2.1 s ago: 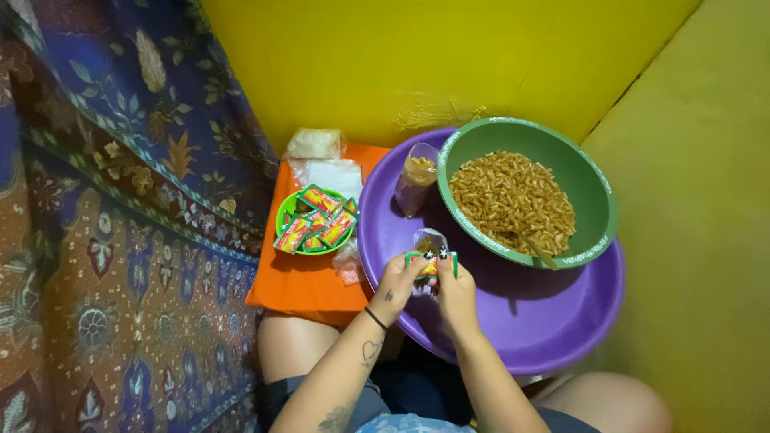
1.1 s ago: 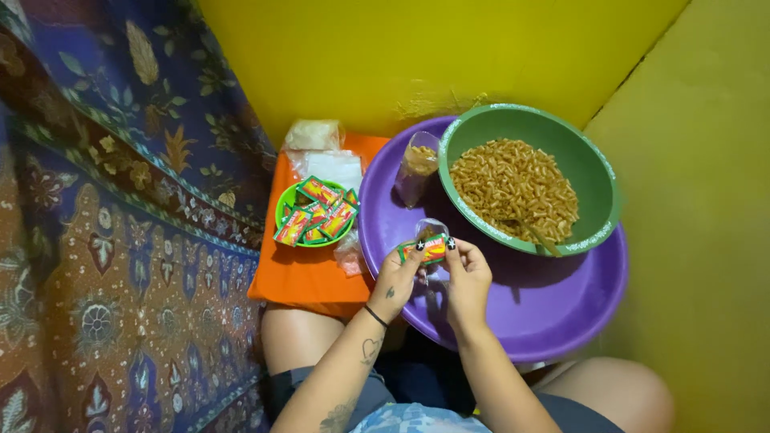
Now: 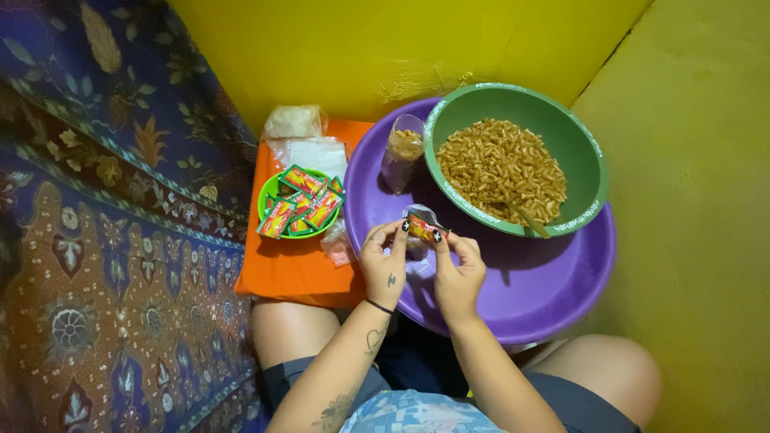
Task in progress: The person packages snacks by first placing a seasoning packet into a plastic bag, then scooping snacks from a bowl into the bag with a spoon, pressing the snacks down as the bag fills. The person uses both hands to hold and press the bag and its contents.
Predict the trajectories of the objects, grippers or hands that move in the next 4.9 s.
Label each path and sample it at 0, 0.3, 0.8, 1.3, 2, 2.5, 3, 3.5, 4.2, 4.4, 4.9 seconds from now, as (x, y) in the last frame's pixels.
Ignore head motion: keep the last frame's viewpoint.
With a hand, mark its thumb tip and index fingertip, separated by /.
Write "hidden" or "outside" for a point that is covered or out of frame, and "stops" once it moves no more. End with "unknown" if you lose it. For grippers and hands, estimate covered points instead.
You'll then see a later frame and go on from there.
green, red and yellow seasoning packet: (423, 230) (417, 237) (424, 219) (414, 219) (401, 224) (394, 226) (388, 228) (384, 227) hidden hidden hidden
clear plastic snack bag: (419, 236) (419, 236) (416, 238) (413, 234) (402, 236) (397, 242) (393, 232) (389, 232) (404, 238) (400, 236) (410, 237)
left hand: (404, 225)/(403, 224) (409, 231)/(407, 234) (394, 219)/(390, 216) (397, 220)/(392, 204) (390, 219)/(386, 203) (388, 223)/(386, 205) (385, 202)/(372, 193) (372, 195)/(368, 204) (400, 223)/(385, 234) (393, 222)/(389, 233) (395, 237)/(394, 232)
right hand: (437, 236)/(436, 235) (429, 240)/(427, 241) (443, 223)/(443, 220) (425, 214)/(428, 215) (405, 227)/(405, 227) (398, 237)/(396, 235) (402, 228)/(400, 229) (397, 225)/(398, 224) (405, 228)/(409, 230) (398, 231)/(402, 231) (421, 232)/(412, 216)

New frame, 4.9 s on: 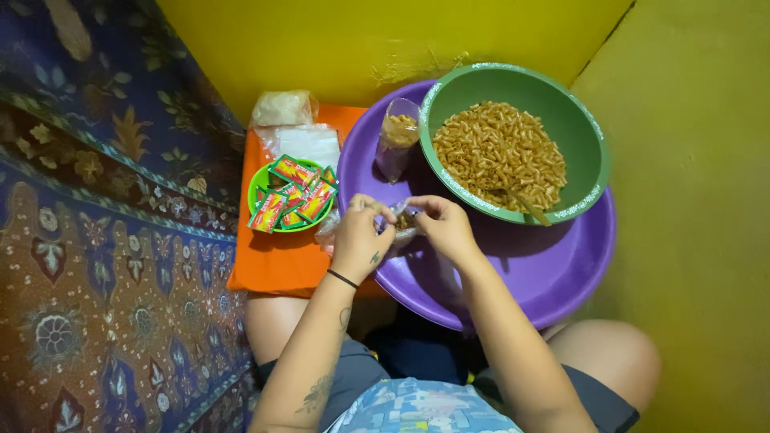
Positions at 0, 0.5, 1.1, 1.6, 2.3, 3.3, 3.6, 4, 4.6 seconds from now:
clear plastic snack bag: (404, 226) (412, 228) (411, 223) (413, 225) (417, 214) (422, 216) stops
metal spoon: (528, 206) (528, 206) (528, 206) (515, 188) (522, 189) (457, 202) (457, 211) stops
left hand: (389, 226)/(388, 221) (398, 221)/(411, 197) (404, 230)/(405, 195) (409, 224)/(415, 201) (413, 227)/(412, 187) (413, 228)/(418, 192) (410, 225)/(415, 191) (413, 228)/(419, 197) (431, 242)/(415, 197)
right hand: (416, 220)/(406, 203) (433, 216)/(422, 196) (506, 214)/(540, 179) (517, 192)/(519, 183) (566, 181)/(558, 183) (466, 204)/(463, 200) (477, 213)/(477, 213) (474, 215)/(472, 220) (470, 219)/(470, 221)

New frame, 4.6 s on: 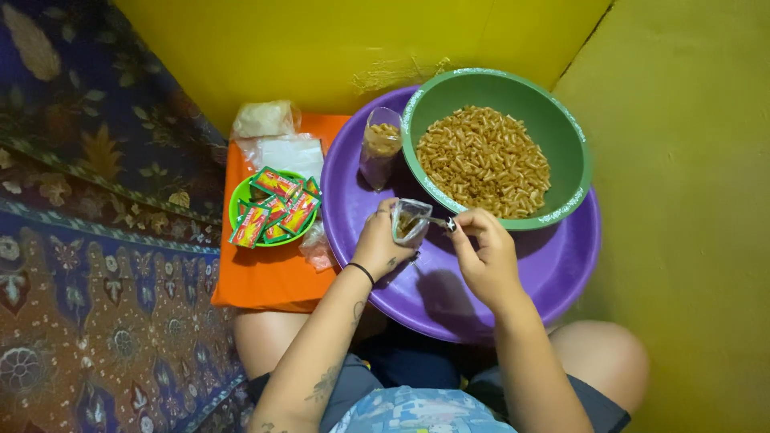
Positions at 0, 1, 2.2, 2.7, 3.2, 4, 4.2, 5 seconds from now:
metal spoon: (438, 223) (435, 226) (487, 180) (484, 186) (484, 190) (416, 242) (437, 229) (434, 228)
left hand: (418, 248)/(400, 204) (419, 245)/(394, 213) (429, 256)/(419, 226) (413, 248)/(385, 202) (416, 245)/(387, 202) (415, 239)/(393, 201) (418, 249)/(386, 197) (405, 246)/(378, 191)
right hand: (454, 226)/(454, 228) (443, 232)/(440, 231) (514, 186)/(509, 179) (520, 183)/(515, 179) (532, 182)/(528, 180) (422, 246)/(417, 233) (445, 243)/(442, 239) (450, 232)/(448, 236)

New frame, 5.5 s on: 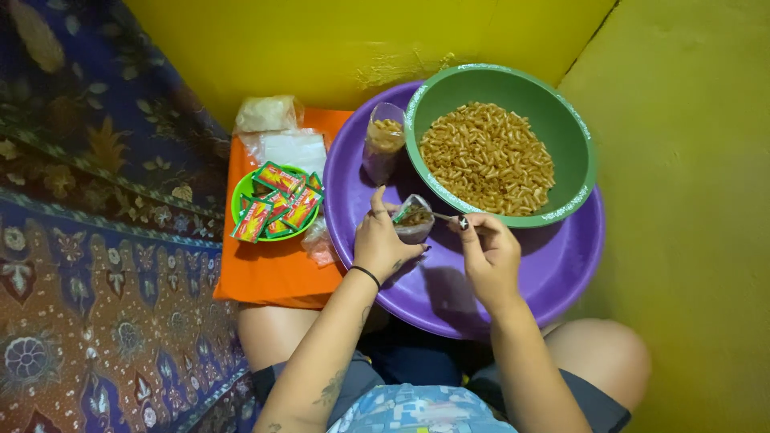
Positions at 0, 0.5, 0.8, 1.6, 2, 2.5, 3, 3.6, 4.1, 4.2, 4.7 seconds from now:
metal spoon: (444, 218) (442, 217) (452, 214) (453, 223) (516, 178) (490, 184) (494, 191) (472, 210) (440, 222) (439, 221) (453, 213)
left hand: (422, 248)/(383, 189) (421, 246)/(386, 187) (400, 214)/(373, 194) (395, 222)/(408, 205) (420, 229)/(411, 217) (429, 237)/(409, 221) (423, 254)/(390, 196) (420, 245)/(396, 194) (425, 251)/(390, 189) (420, 245)/(393, 191) (411, 238)/(395, 197)
right hand: (463, 220)/(460, 229) (457, 225)/(455, 228) (472, 221)/(467, 226) (477, 226)/(472, 235) (558, 187)/(548, 189) (512, 188)/(506, 186) (532, 182)/(525, 187) (514, 200)/(507, 200) (449, 227)/(448, 224) (451, 229)/(450, 225) (477, 220)/(475, 222)

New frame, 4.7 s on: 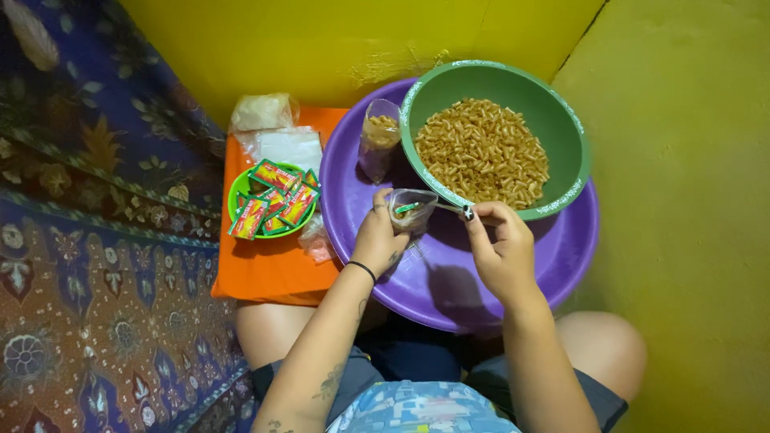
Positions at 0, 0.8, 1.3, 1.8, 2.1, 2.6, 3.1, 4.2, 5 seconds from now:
metal spoon: (448, 208) (500, 169) (472, 175) (485, 179) (492, 182) (464, 193) (436, 221) stops
left hand: (406, 234)/(390, 194) (420, 236)/(414, 228) (428, 245)/(378, 182) (418, 245)/(381, 185) (419, 245)/(382, 186) (421, 235)/(402, 201) (418, 241)/(398, 203) (408, 238)/(392, 204) (407, 231)/(401, 201)
right hand: (471, 214)/(469, 216) (521, 182)/(515, 168) (489, 179)/(482, 172) (526, 175)/(518, 175) (540, 174)/(532, 175) (504, 195)/(494, 190) (450, 226)/(449, 227) stops

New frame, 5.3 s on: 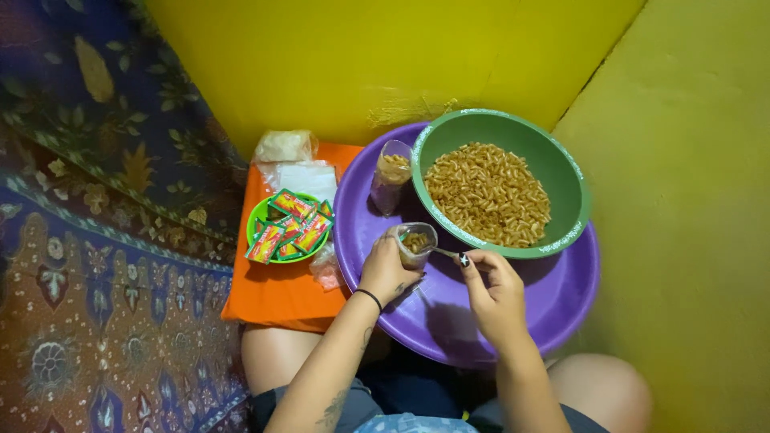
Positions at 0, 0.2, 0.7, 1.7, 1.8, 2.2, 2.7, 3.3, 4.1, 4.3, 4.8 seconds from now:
metal spoon: (445, 253) (447, 249) (452, 246) (480, 205) (481, 204) (490, 208) (470, 220) (443, 253) (500, 202) (482, 201) (475, 204)
left hand: (422, 269)/(406, 234) (419, 265)/(403, 238) (418, 269)/(401, 229) (433, 270)/(391, 214) (434, 271)/(391, 213) (430, 270)/(393, 214) (429, 268)/(396, 220) (428, 268)/(403, 228) (426, 255)/(409, 251) (428, 256)/(412, 255) (412, 243)/(401, 236)
right hand: (467, 260)/(463, 263) (472, 257)/(466, 261) (476, 255)/(470, 257) (503, 202)/(496, 198) (508, 203)/(503, 199) (531, 207)/(524, 204) (498, 232)/(487, 222) (455, 257)/(451, 264) (526, 204)/(520, 197) (502, 201)/(502, 195) (503, 201)/(497, 200)

